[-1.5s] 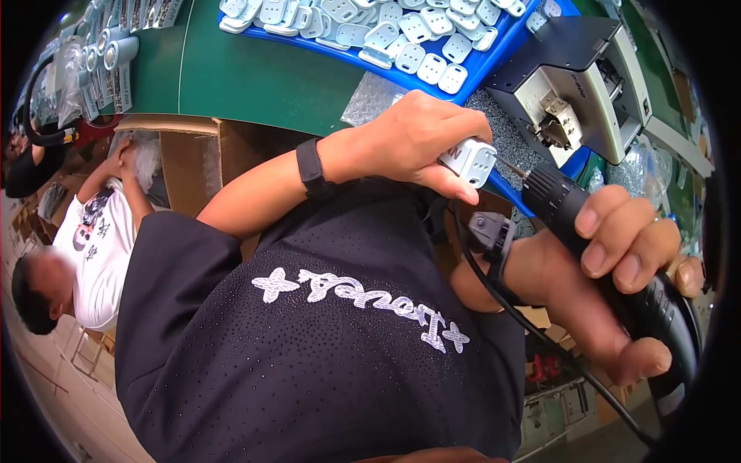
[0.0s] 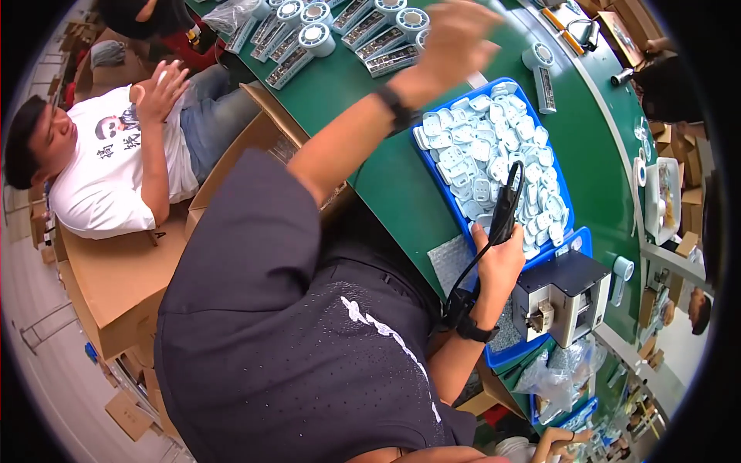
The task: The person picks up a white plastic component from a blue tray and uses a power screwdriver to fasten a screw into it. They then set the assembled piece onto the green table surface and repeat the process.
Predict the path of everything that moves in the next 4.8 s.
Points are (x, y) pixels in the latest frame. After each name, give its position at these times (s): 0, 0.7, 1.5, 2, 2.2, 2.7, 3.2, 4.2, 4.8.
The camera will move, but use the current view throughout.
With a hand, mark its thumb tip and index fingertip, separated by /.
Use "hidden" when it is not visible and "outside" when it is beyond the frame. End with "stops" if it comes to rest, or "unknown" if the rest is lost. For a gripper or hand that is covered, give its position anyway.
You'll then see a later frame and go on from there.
black power screwdriver: (505, 214) (552, 293) (579, 362) (547, 391) (549, 388) (572, 378) (575, 357) (554, 387) (520, 224)
light blue handheld fan: (398, 58) (453, 162) (472, 305) (471, 309) (472, 310) (471, 308) (470, 304) (469, 300) (543, 80)
white plastic end cap: hidden (509, 287) (484, 316) (486, 317) (487, 319) (487, 319) (486, 317) (488, 317) (565, 116)
left hand: (496, 50)/(499, 27) (468, 152)/(485, 123) (492, 312)/(491, 305) (494, 307)/(491, 305) (495, 310)/(492, 307) (496, 310)/(494, 307) (494, 309)/(492, 306) (485, 321)/(498, 307) (550, 104)/(564, 112)
right hand: (480, 227)/(503, 231) (520, 282)/(548, 256) (589, 353)/(593, 348) (550, 447)/(584, 400) (551, 435)/(580, 388) (583, 376)/(587, 362) (586, 366)/(591, 355) (561, 413)/(584, 377) (501, 238)/(534, 240)

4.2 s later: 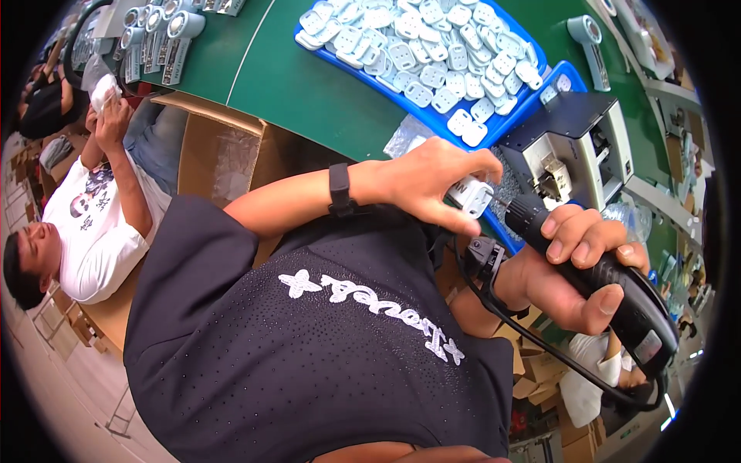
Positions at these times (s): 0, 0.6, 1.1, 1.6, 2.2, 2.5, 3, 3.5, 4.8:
black power screwdriver: (593, 275) (473, 78) (495, 93) (512, 137) (507, 209) (533, 242) (598, 275) (574, 285) (592, 269)
light blue handheld fan: (461, 190) outside outside stops
light blue handheld fan: hidden outside outside (225, 21) (429, 154) (439, 171) (452, 182) (458, 193) (460, 187)
white plastic end cap: (478, 200) outside hidden hidden hidden hidden hidden hidden hidden
white plastic end cap: hidden hidden hidden (477, 143) (463, 182) (463, 193) (469, 192) (473, 198) (475, 194)
left hand: (476, 206)/(487, 184) outside outside outside (464, 201)/(468, 152) (463, 179)/(475, 164) (478, 173)/(480, 176) stops
right hand: (615, 319)/(634, 249) (457, 102)/(500, 90) (465, 101)/(496, 86) (471, 135)/(499, 108) (467, 187)/(505, 177) (495, 212)/(533, 204) (612, 280)/(632, 247) (597, 353)/(633, 278) (615, 274)/(627, 242)

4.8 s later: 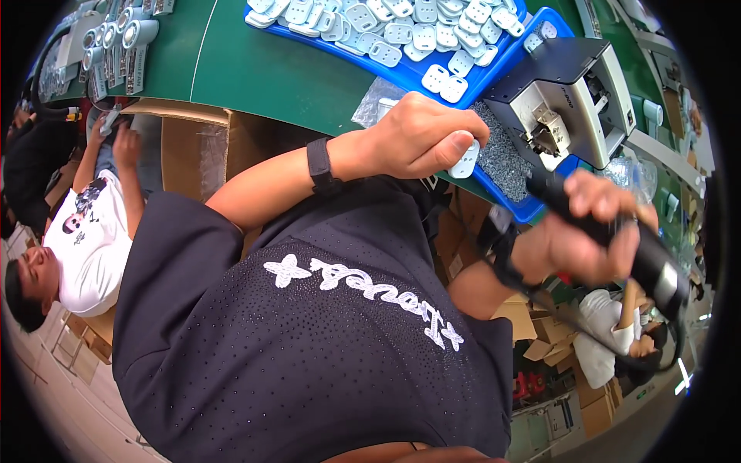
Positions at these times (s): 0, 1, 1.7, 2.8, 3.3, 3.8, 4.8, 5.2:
black power screwdriver: (608, 237) (582, 276) (582, 272) (413, 29) (487, 45) (488, 132) (609, 244) (581, 250)
light blue handheld fan: (449, 153) (453, 153) (454, 157) outside outside stops
light blue handheld fan: hidden hidden hidden (161, 50) (159, 51) (265, 102) (437, 139) (435, 141)
white plastic end cap: (464, 159) (464, 159) (465, 161) outside hidden hidden hidden hidden
white plastic end cap: hidden hidden hidden hidden hidden (414, 151) (452, 158) (458, 161)
right hand: (634, 244)/(645, 204) (609, 355)/(647, 265) (603, 347)/(644, 260) (413, 55)/(441, 21) (437, 46)/(479, 23) (422, 142)/(465, 104) (638, 268)/(649, 213) (606, 377)/(658, 254)

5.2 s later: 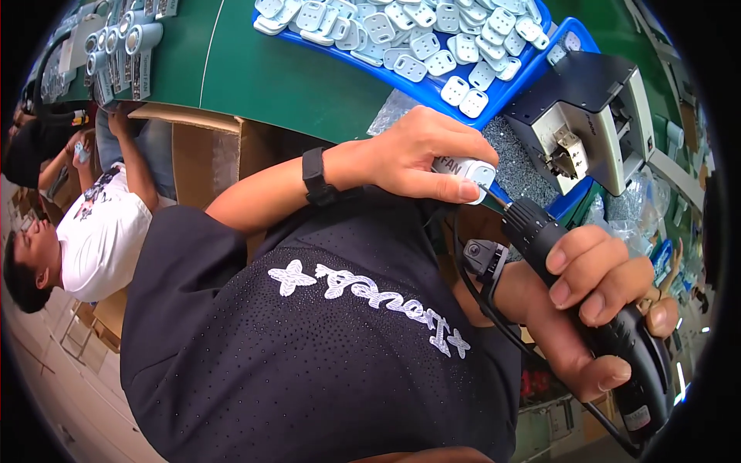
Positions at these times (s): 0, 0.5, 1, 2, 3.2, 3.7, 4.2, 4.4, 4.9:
black power screwdriver: (591, 303) (614, 304) (637, 269) (603, 295) (478, 14) (478, 58) (512, 163) (507, 177) (637, 218)
light blue handheld fan: hidden hidden hidden hidden (159, 92) (183, 86) (398, 126) (435, 146) (460, 162)
white plastic end cap: hidden hidden hidden hidden hidden (406, 64) (428, 147) (455, 161) (473, 172)
left hand: (473, 195)/(485, 163) (469, 215)/(485, 160) (468, 215)/(486, 158) (474, 210)/(492, 156) (199, 36)/(155, 31) (187, 94)/(140, 87) (392, 160)/(422, 79) (469, 185)/(486, 144) (493, 173)/(492, 168)
right hand: (592, 421)/(660, 319) (647, 326)/(661, 272) (656, 252)/(665, 228) (618, 377)/(658, 291) (441, 23)/(476, 15) (416, 60)/(447, 36) (443, 150)/(483, 124) (457, 163)/(485, 157) (648, 205)/(657, 204)

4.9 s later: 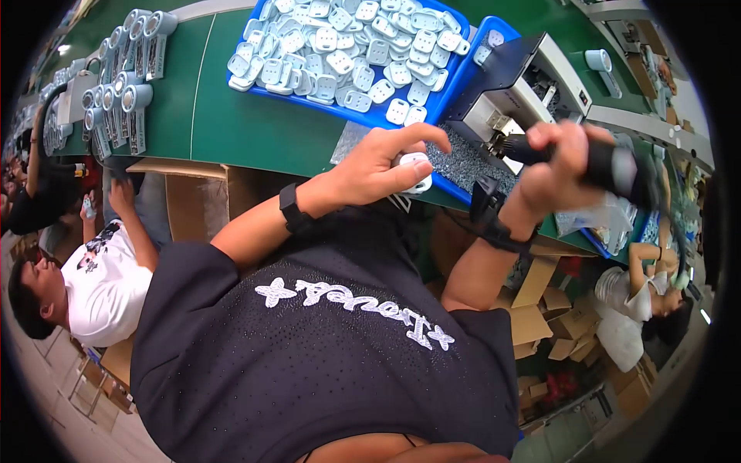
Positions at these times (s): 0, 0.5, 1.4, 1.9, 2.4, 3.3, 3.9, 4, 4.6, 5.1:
black power screwdriver: (579, 160) (563, 257) (555, 252) (597, 221) (567, 251) (551, 223) (343, 36) (362, 35) (389, 63) (445, 142)
light blue handheld fan: (403, 166) (416, 168) (423, 179) (425, 177) (426, 177) (416, 171) outside outside outside outside
light blue handheld fan: hidden hidden hidden (140, 118) (140, 118) (140, 118) (140, 118) (140, 118) (171, 123) (366, 163)
white plastic end cap: (417, 172) (431, 173) (439, 181) (439, 180) (439, 180) (429, 177) hidden hidden hidden hidden
white plastic end cap: hidden hidden hidden hidden hidden hidden hidden hidden (348, 85) (379, 173)
left hand: (431, 166)/(437, 167) (434, 175)/(450, 161) (432, 224)/(452, 169) (428, 225)/(447, 165) (429, 223)/(447, 165) (425, 195)/(435, 142) outside outside (161, 144)/(141, 137) (359, 193)/(374, 140)
right hand: (583, 141)/(595, 140) (602, 312)/(624, 219) (597, 264)/(606, 207) (604, 175)/(597, 161) (612, 273)/(608, 217) (608, 249)/(600, 190) (341, 62)/(365, 39) (355, 62)/(378, 41) (342, 79)/(367, 31) (378, 167)/(415, 117)

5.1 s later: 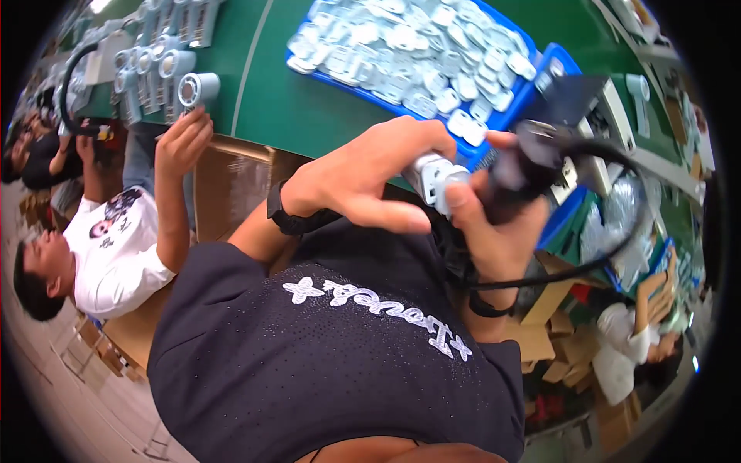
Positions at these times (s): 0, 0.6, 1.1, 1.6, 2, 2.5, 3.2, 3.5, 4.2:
black power screwdriver: (519, 174) (621, 215) (594, 295) (580, 296) (619, 228) (600, 280) (598, 259) (461, 74) (468, 87)
light blue handheld fan: (428, 174) (460, 190) (468, 191) (472, 193) (470, 192) (472, 196) (440, 137) hidden hidden
white plastic end cap: (452, 191) (482, 200) (488, 201) (491, 202) (489, 201) (491, 204) (463, 134) hidden hidden
left hand: (432, 209)/(450, 157) (472, 223)/(489, 185) (477, 225)/(491, 185) (479, 224)/(495, 187) (480, 225)/(495, 187) (480, 228)/(494, 190) (428, 134)/(462, 102) outside (215, 129)/(183, 118)
right hand: (454, 187)/(491, 141) (635, 204)/(639, 195) (615, 361)/(649, 291) (603, 353)/(635, 292) (634, 215)/(629, 199) (631, 341)/(655, 269) (607, 251)/(625, 196) (448, 101)/(476, 81) (432, 112)/(466, 89)

